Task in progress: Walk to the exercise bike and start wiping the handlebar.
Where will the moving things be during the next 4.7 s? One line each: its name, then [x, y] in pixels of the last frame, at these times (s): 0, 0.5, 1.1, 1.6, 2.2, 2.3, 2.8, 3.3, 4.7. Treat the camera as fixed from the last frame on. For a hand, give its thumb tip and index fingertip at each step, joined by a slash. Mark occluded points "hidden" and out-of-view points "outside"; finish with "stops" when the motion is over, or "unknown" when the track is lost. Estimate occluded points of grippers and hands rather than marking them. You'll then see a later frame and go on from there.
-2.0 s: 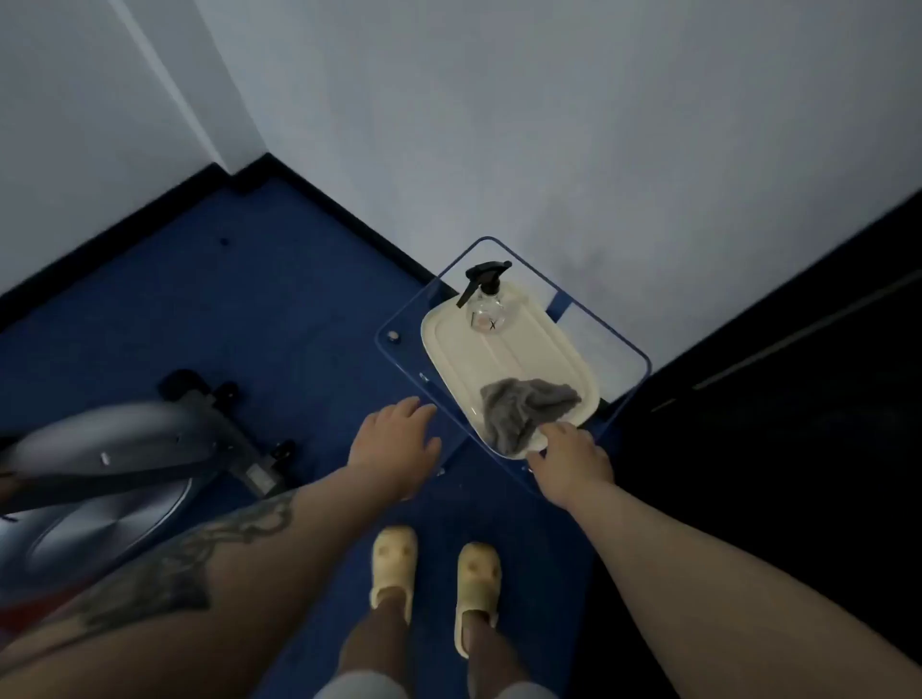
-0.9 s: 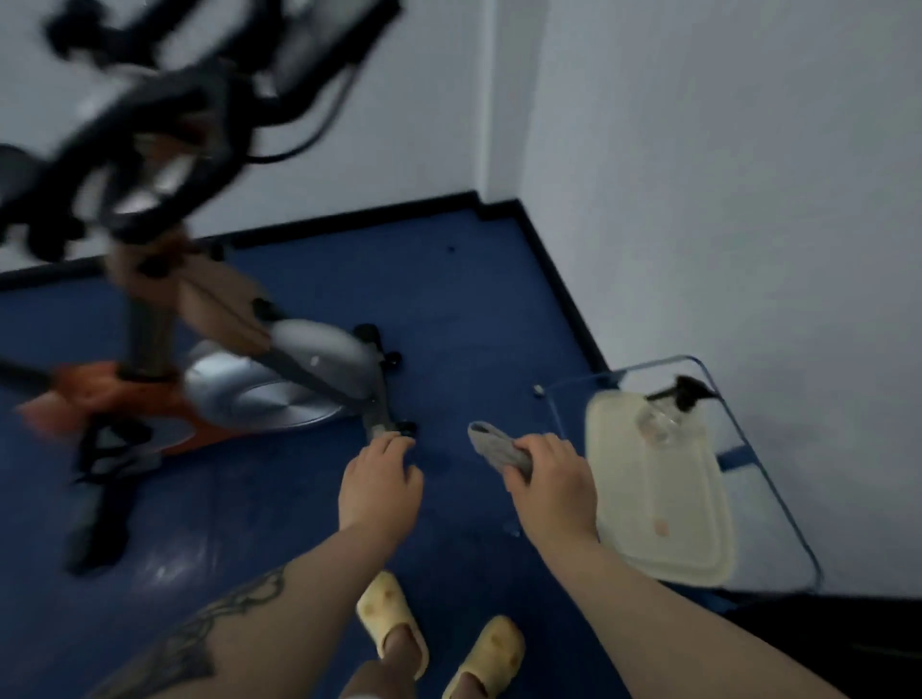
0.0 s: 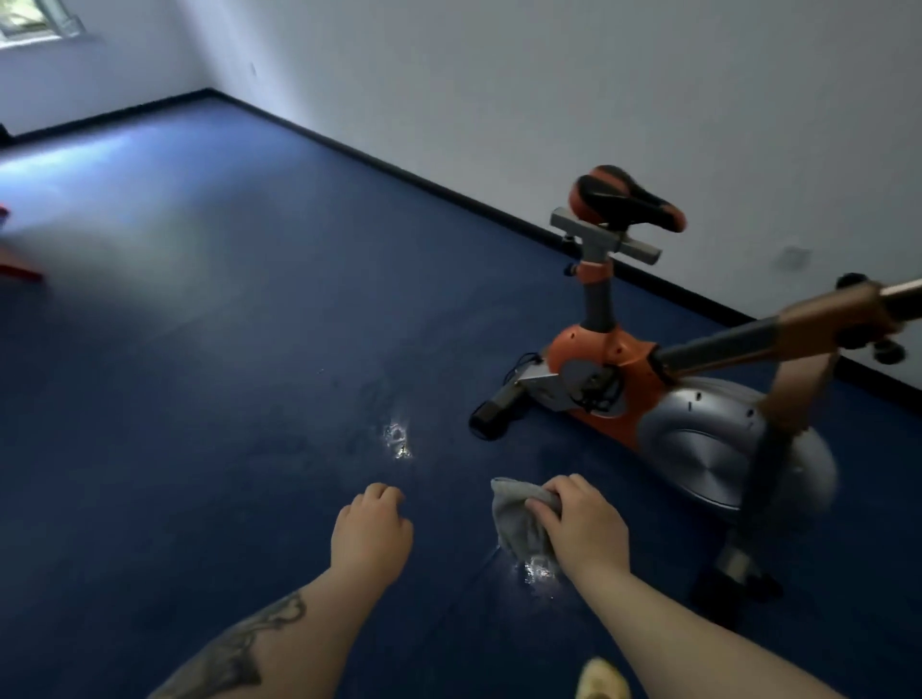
gray cleaning rag: [521, 519] [433, 372] [371, 255] [423, 207] [472, 155] [482, 147] [555, 154] [632, 137] outside
left hand: [397, 511]/[400, 489] [346, 385]/[349, 379] [299, 268]/[302, 272] [393, 206]/[399, 208] [442, 148]/[448, 152] [457, 137]/[463, 143] [548, 135]/[556, 141] [632, 137]/[640, 144] outside
right hand: [528, 497]/[539, 504] [438, 362]/[449, 366] [382, 249]/[389, 252] [433, 201]/[437, 207] [487, 153]/[488, 158] [497, 147]/[497, 151] [568, 158]/[564, 162] [650, 142]/[646, 147] outside

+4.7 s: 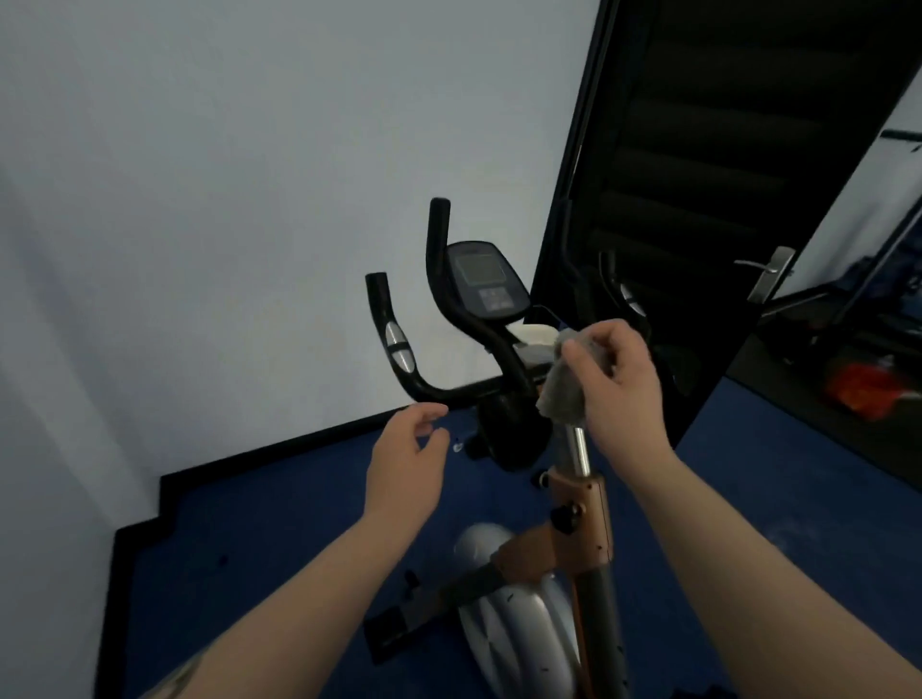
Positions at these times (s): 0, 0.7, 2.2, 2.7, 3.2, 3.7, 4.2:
gray cleaning rag: [568, 382] [516, 369] [517, 394] [525, 408] [519, 400] [524, 423] [551, 405]
left hand: [439, 428]/[449, 406] [468, 404]/[478, 399] [467, 407]/[486, 400] [464, 407]/[482, 400] [459, 404]/[485, 398] [459, 400]/[483, 402] [492, 378]/[493, 403]
right hand: [568, 344]/[573, 348] [489, 393]/[487, 398] [520, 373]/[527, 386] [530, 402]/[533, 402] [485, 418]/[470, 401] [533, 434]/[515, 433] [544, 405]/[532, 408]

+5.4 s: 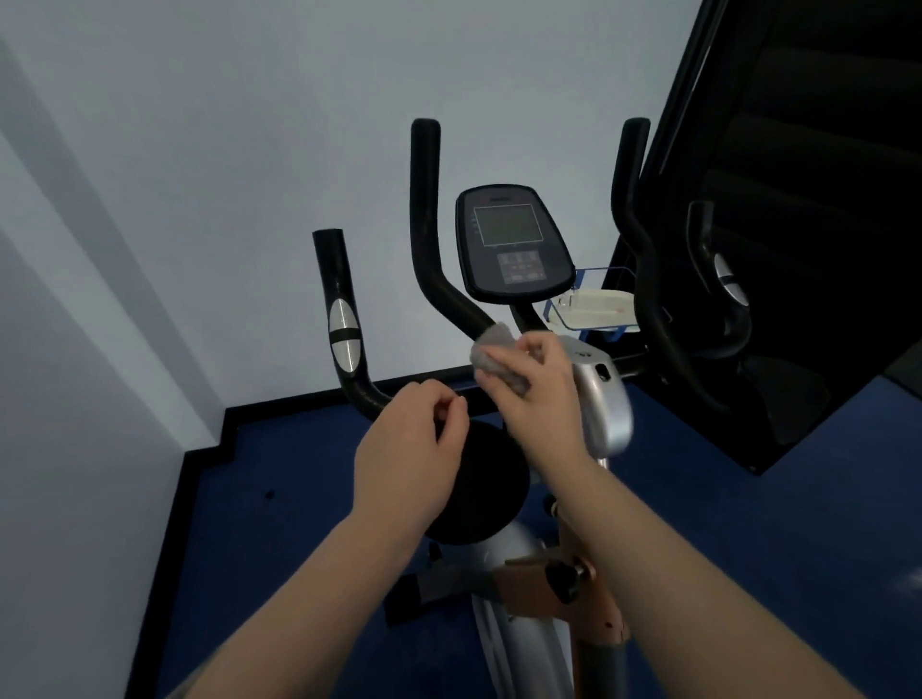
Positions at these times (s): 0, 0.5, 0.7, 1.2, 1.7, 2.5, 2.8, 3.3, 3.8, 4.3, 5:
gray cleaning rag: [498, 356] [515, 363] [464, 290] [456, 300] [431, 274] [423, 199] [417, 192] [414, 163] [410, 242] [422, 277] [477, 307]
left hand: [463, 398]/[464, 410] [390, 272]/[403, 267] [365, 205]/[374, 202] [365, 204]/[376, 248] [359, 198]/[369, 237] [354, 197]/[360, 242] [354, 197]/[358, 242] [352, 197]/[358, 241] [357, 206]/[355, 245] [352, 199]/[355, 242] [414, 229]/[425, 238]
right hand: [478, 376]/[476, 350] [485, 387]/[486, 365] [445, 298]/[446, 280] [454, 328]/[445, 305] [411, 283]/[419, 269] [420, 181]/[422, 163] [428, 147]/[435, 124] [396, 169]/[397, 142] [391, 252]/[392, 236] [417, 289]/[408, 273] [468, 305]/[472, 292]

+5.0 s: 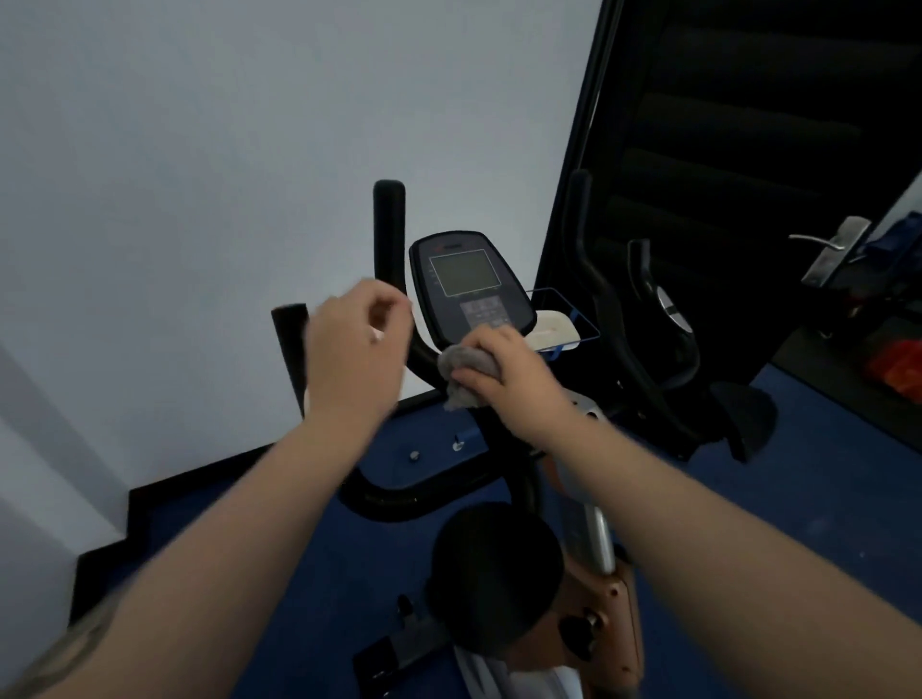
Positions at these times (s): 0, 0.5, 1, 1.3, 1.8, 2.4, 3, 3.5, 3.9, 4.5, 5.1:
gray cleaning rag: [467, 372] [508, 443] [533, 426] [533, 416] [587, 427] [583, 423] [532, 427] [565, 420] [547, 438] [589, 426] [547, 406]
left hand: [399, 302]/[411, 311] [469, 458]/[470, 430] [463, 477]/[467, 452] [470, 481]/[483, 455] [495, 366]/[490, 376] [492, 375]/[465, 394] [496, 375]/[471, 393] [494, 372]/[470, 391] [495, 371]/[474, 387] [491, 375]/[471, 394] [482, 435]/[479, 374]
right hand: [457, 370]/[459, 356] [498, 446]/[503, 439] [523, 424]/[516, 410] [545, 430]/[535, 409] [582, 418]/[585, 386] [549, 397]/[534, 381] [538, 389]/[530, 384] [561, 402]/[550, 389] [532, 389]/[510, 386] [583, 436]/[566, 407] [535, 412]/[520, 408]

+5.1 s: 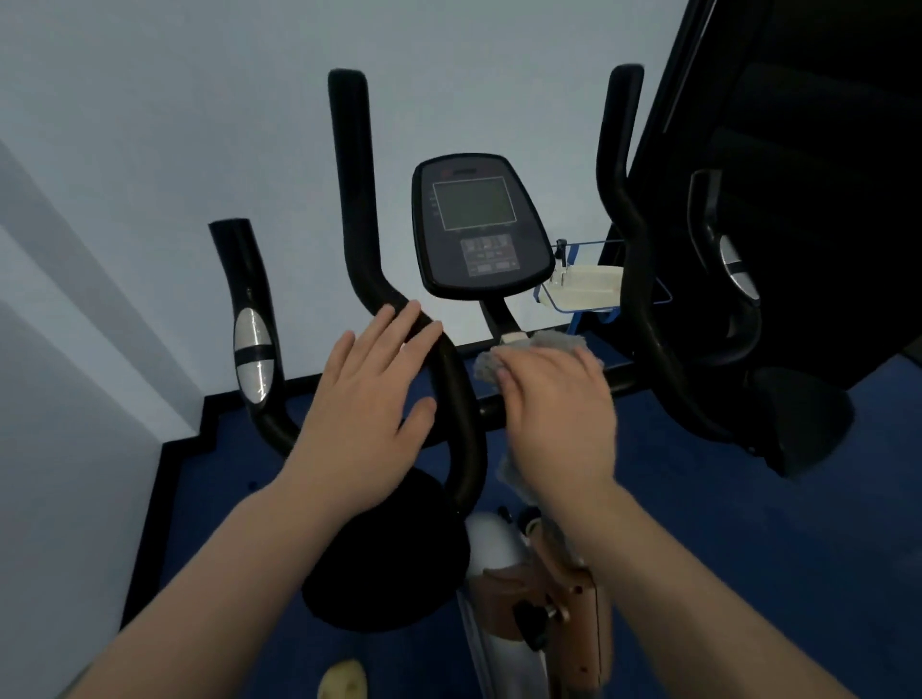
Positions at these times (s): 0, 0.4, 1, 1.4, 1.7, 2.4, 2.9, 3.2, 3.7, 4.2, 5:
gray cleaning rag: [524, 368] [434, 336] [326, 418] [302, 405] [226, 397] [202, 244] [226, 265] [204, 232] [253, 399] [261, 415] [344, 461]
left hand: [428, 390]/[437, 319] [385, 395]/[400, 356] [254, 278]/[281, 245] [252, 277]/[282, 254] [241, 272]/[280, 254] [174, 225]/[229, 211] [156, 217]/[221, 202] [161, 197]/[208, 171] [233, 290]/[268, 308] [270, 311]/[267, 324] [273, 303]/[268, 324]
right hand: [507, 372]/[494, 365] [448, 339]/[437, 313] [322, 411]/[336, 425] [305, 416]/[316, 426] [234, 374]/[278, 348] [163, 242]/[237, 231] [243, 227]/[258, 238] [192, 236]/[224, 203] [267, 378]/[281, 395] [245, 395]/[338, 427] [413, 414]/[428, 427]

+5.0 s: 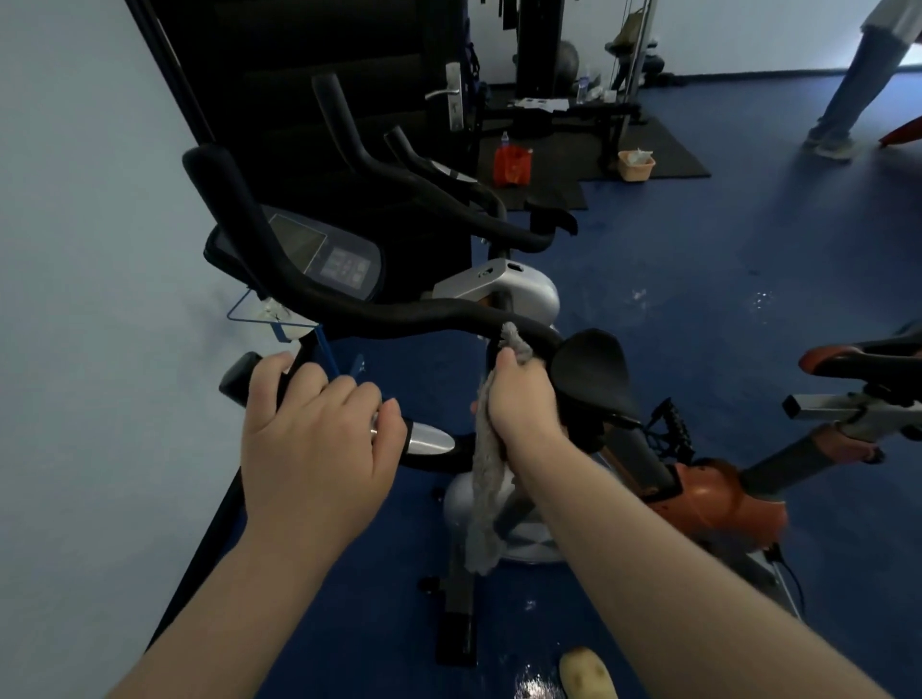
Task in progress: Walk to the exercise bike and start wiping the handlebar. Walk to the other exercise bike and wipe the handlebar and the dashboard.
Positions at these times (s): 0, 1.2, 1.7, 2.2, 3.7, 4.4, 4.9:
gray cleaning rag: [488, 447] [358, 486] [464, 466] [820, 697] outside outside outside
left hand: [374, 379]/[352, 427] [239, 378]/[270, 331] [419, 418]/[364, 346] [761, 607]/[744, 531] outside outside outside/[904, 289]
right hand: [506, 347]/[498, 362] [332, 387]/[313, 348] [471, 469]/[459, 415] [830, 685]/[832, 683] outside outside outside

